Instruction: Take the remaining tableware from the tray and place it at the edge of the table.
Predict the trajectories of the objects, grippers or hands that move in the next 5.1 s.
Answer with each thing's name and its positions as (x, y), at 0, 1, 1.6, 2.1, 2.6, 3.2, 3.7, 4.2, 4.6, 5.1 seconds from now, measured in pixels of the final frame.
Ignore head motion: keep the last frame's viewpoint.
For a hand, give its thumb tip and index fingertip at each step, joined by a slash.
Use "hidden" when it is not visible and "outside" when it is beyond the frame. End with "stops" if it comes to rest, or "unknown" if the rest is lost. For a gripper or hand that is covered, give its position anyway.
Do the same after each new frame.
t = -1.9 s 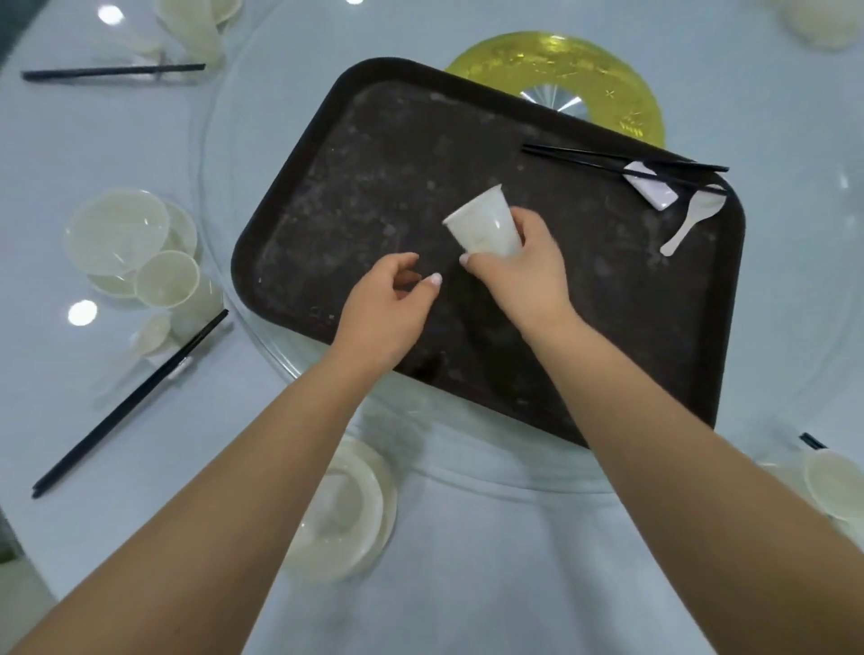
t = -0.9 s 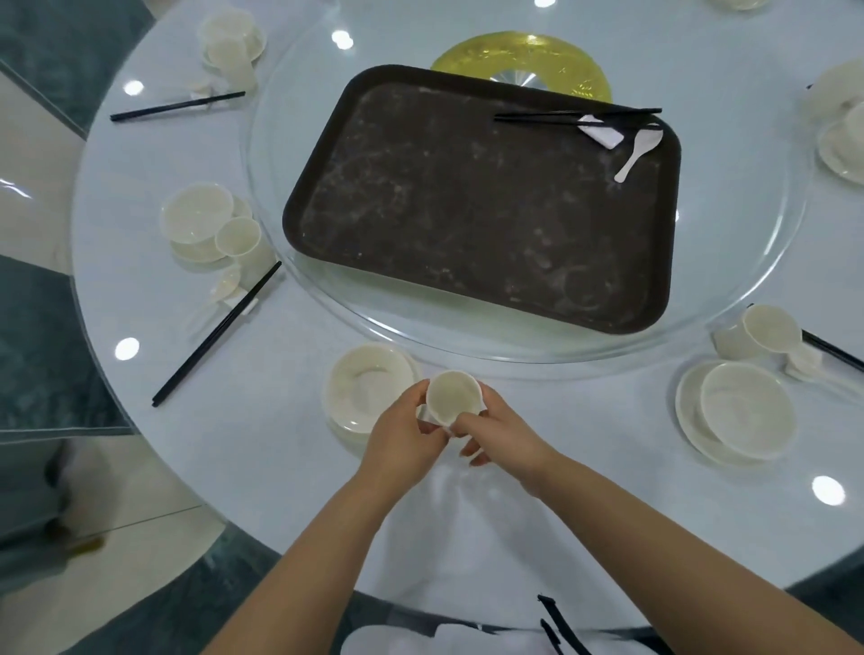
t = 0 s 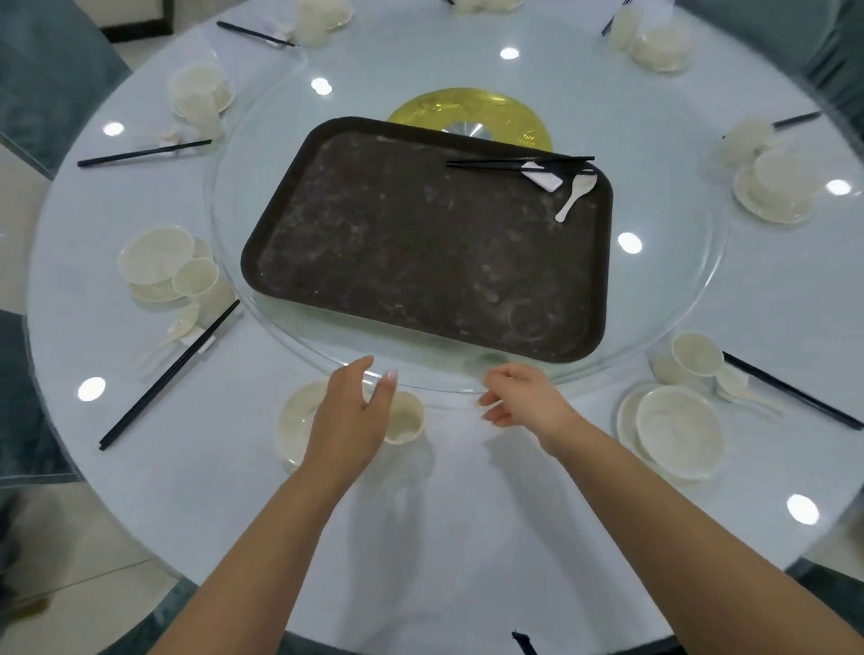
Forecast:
pair of black chopsticks: (520, 163) (520, 163) (517, 157) (517, 167) (492, 144) (466, 211) (449, 228) (433, 256) (419, 342) (401, 452)
white rectangular chopstick rest: (541, 177) (541, 177) hidden hidden hidden (543, 173) (538, 189) (497, 201) (451, 351) (423, 472)
left hand: (390, 368)/(373, 351) (487, 241)/(470, 236) (486, 243)/(461, 241) (492, 241)/(463, 241) (484, 198)/(484, 215) (468, 224)/(481, 234) (451, 242)/(464, 251) (441, 265)/(456, 273) (436, 354)/(448, 370) (409, 469)/(411, 490)
right hand: (484, 377)/(482, 383) (557, 196)/(556, 193) (526, 175)/(523, 155) (527, 166)/(527, 156) (487, 154)/(495, 155) (545, 168)/(547, 161) (531, 188)/(545, 188) (491, 205)/(496, 206) (444, 366)/(449, 364) (442, 455)/(441, 461)

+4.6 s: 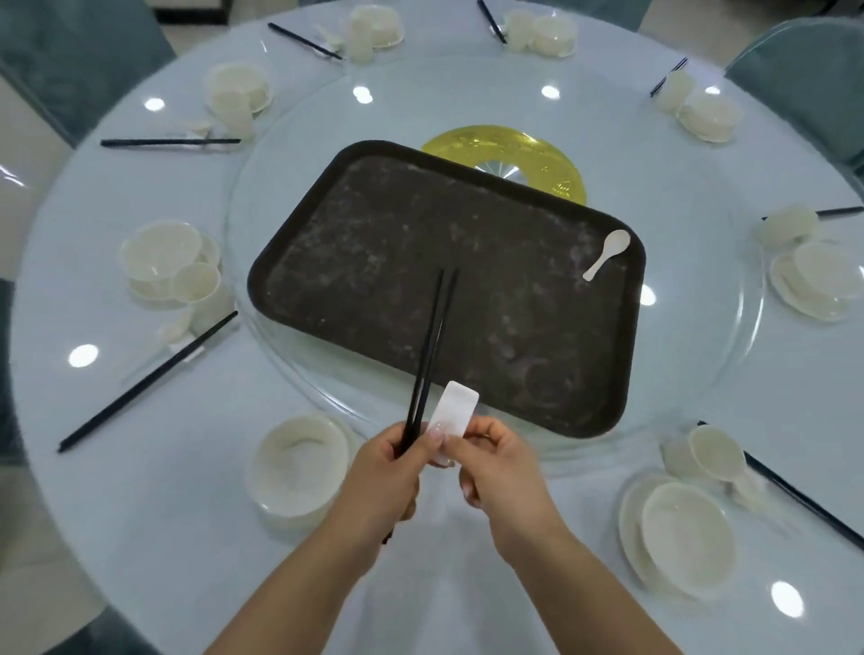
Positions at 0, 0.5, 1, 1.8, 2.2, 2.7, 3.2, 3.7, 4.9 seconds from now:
pair of black chopsticks: (417, 405) (379, 525) (358, 541) (368, 562) (426, 569) (414, 607) (418, 579) (415, 579) (415, 572)
white rectangular chopstick rest: (451, 417) (395, 559) (390, 559) (396, 537) stops
left hand: (434, 422)/(444, 441) (383, 549)/(382, 574) (357, 569)/(369, 556) (371, 576)/(373, 588) (406, 585)/(424, 613) (413, 632)/outside (407, 609)/(400, 622) (406, 577)/(400, 570) (508, 355)/(498, 362)
right hand: (440, 435)/(446, 432) (422, 538)/(420, 544) (421, 568)/(424, 584) (427, 539)/(434, 559) (444, 549)/(419, 563) (415, 587)/(401, 606) (418, 570)/(427, 578) (426, 559)/(429, 574) (580, 326)/(574, 331)

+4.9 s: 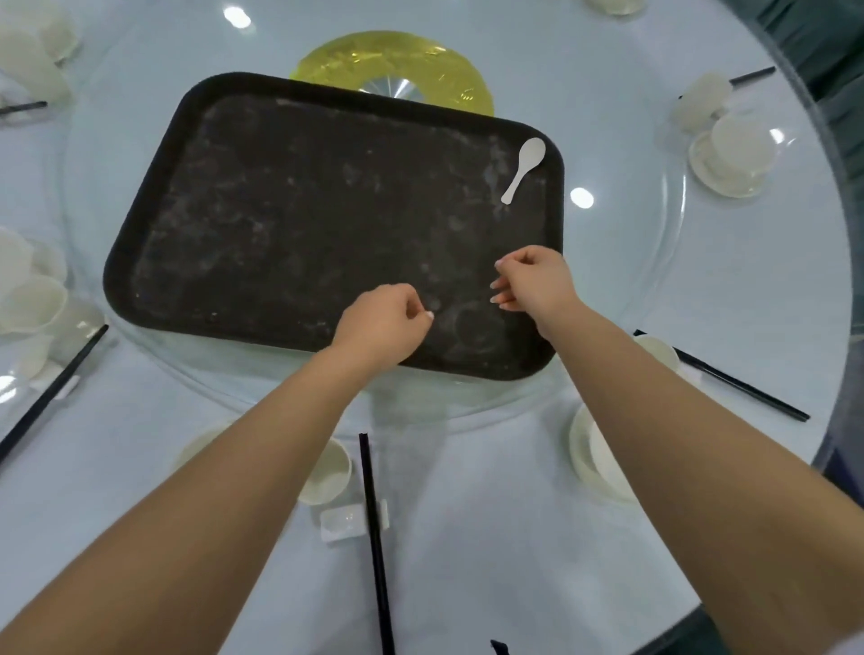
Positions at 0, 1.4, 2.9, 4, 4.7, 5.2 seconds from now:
white soup spoon: (524, 167) (404, 237) (302, 602) (329, 578) (331, 609) (331, 609)
white bowl with saucer: (203, 448) (203, 448) (203, 448) (203, 448) (203, 448) (238, 478)
left hand: (430, 309)/(421, 319) (387, 273)/(410, 282) (329, 612)/(326, 636) (341, 591)/(345, 565) (250, 577)/(227, 560) (202, 569)/(209, 527)
right hand: (502, 259)/(498, 266) (433, 280)/(429, 296) (315, 596)/(318, 623) (351, 584)/(338, 603) (319, 565)/(315, 564) (272, 571)/(263, 565)

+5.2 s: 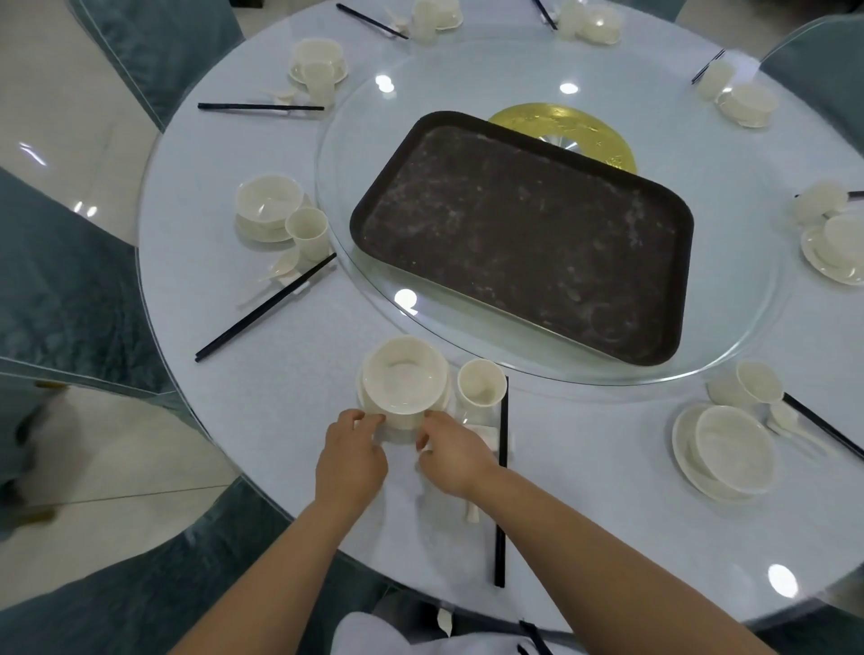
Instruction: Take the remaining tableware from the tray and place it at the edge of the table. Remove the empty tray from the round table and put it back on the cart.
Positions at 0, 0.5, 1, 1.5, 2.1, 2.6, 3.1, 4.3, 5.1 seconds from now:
white bowl with saucer: (405, 382) (409, 400) (408, 404) (407, 404) (424, 409) (428, 411) (426, 409) (425, 408) (416, 410)
left hand: (371, 437)/(377, 411) (370, 457)/(381, 432) (367, 458)/(379, 439) (353, 389)/(363, 378) (426, 366)/(434, 352) (426, 385)/(435, 371) (423, 389)/(430, 374) (423, 390)/(430, 374) (448, 322)/(453, 310)
right hand: (431, 448)/(420, 444) (428, 455)/(416, 458) (467, 430)/(451, 428) (475, 428)/(461, 432) (503, 475)/(519, 484) (504, 482)/(514, 480) (502, 487)/(509, 477) (500, 483)/(508, 476) (630, 368)/(625, 375)

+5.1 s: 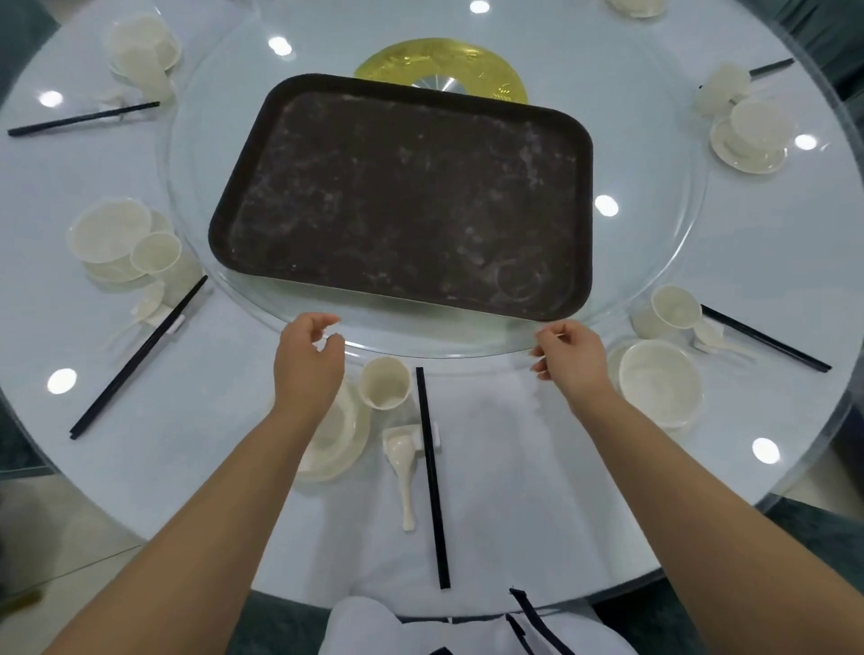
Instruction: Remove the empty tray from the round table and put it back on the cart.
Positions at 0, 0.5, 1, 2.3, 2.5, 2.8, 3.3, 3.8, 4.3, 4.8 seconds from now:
dark brown serving tray: (410, 192) (407, 189) (411, 189) (472, 147) (509, 171) (609, 319) outside outside outside outside
left hand: (332, 330)/(335, 315) (334, 276)/(294, 277) (331, 275)/(316, 278) (358, 236)/(361, 229) (370, 276)/(380, 271) (459, 420)/(466, 445) outside/(790, 635) outside outside outside
right hand: (543, 328)/(539, 337) (567, 270)/(593, 262) (579, 258)/(585, 271) (725, 231)/(710, 243) (801, 303)/(777, 309) outside outside outside outside outside

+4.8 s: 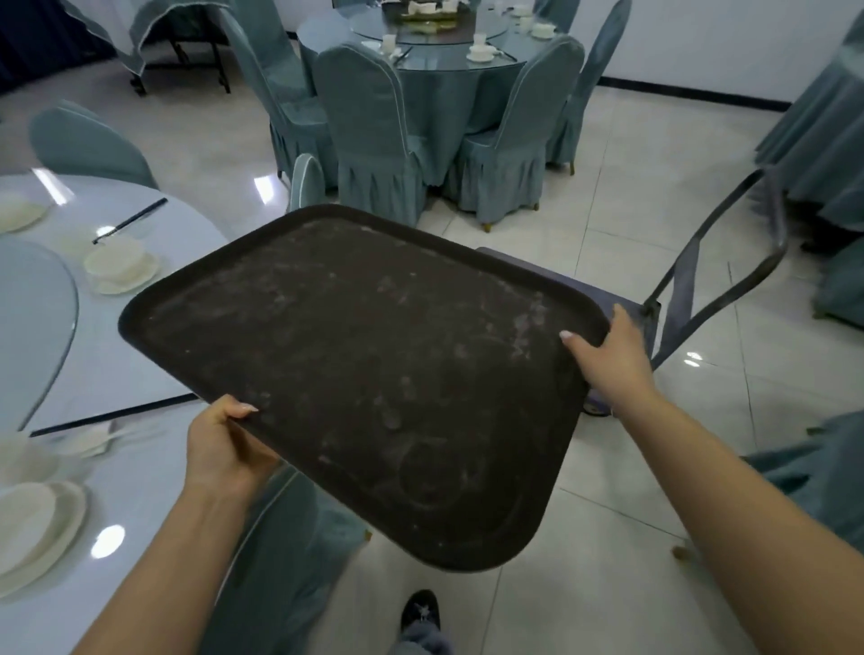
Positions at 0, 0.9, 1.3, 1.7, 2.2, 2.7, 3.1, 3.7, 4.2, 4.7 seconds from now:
dark brown serving tray: (375, 362) (482, 272) (502, 252) (484, 236) (476, 279) (475, 322) (475, 331) (468, 332) (464, 327) (475, 317)
left hand: (262, 416)/(274, 367) (406, 251)/(411, 255) (437, 227)/(446, 229) (427, 216)/(428, 221) (433, 263)/(434, 267) (438, 306)/(438, 309) (438, 316)/(436, 318) (425, 330)/(418, 332) (407, 336)/(406, 334) (420, 326)/(416, 326)
right hand: (561, 327)/(600, 307) (599, 252)/(607, 277) (608, 263)/(612, 285) (578, 252)/(582, 269) (546, 301)/(547, 312) (533, 345)/(532, 353) (531, 355)/(530, 362) (509, 365)/(509, 371) (500, 363)/(501, 367) (510, 360)/(511, 362)

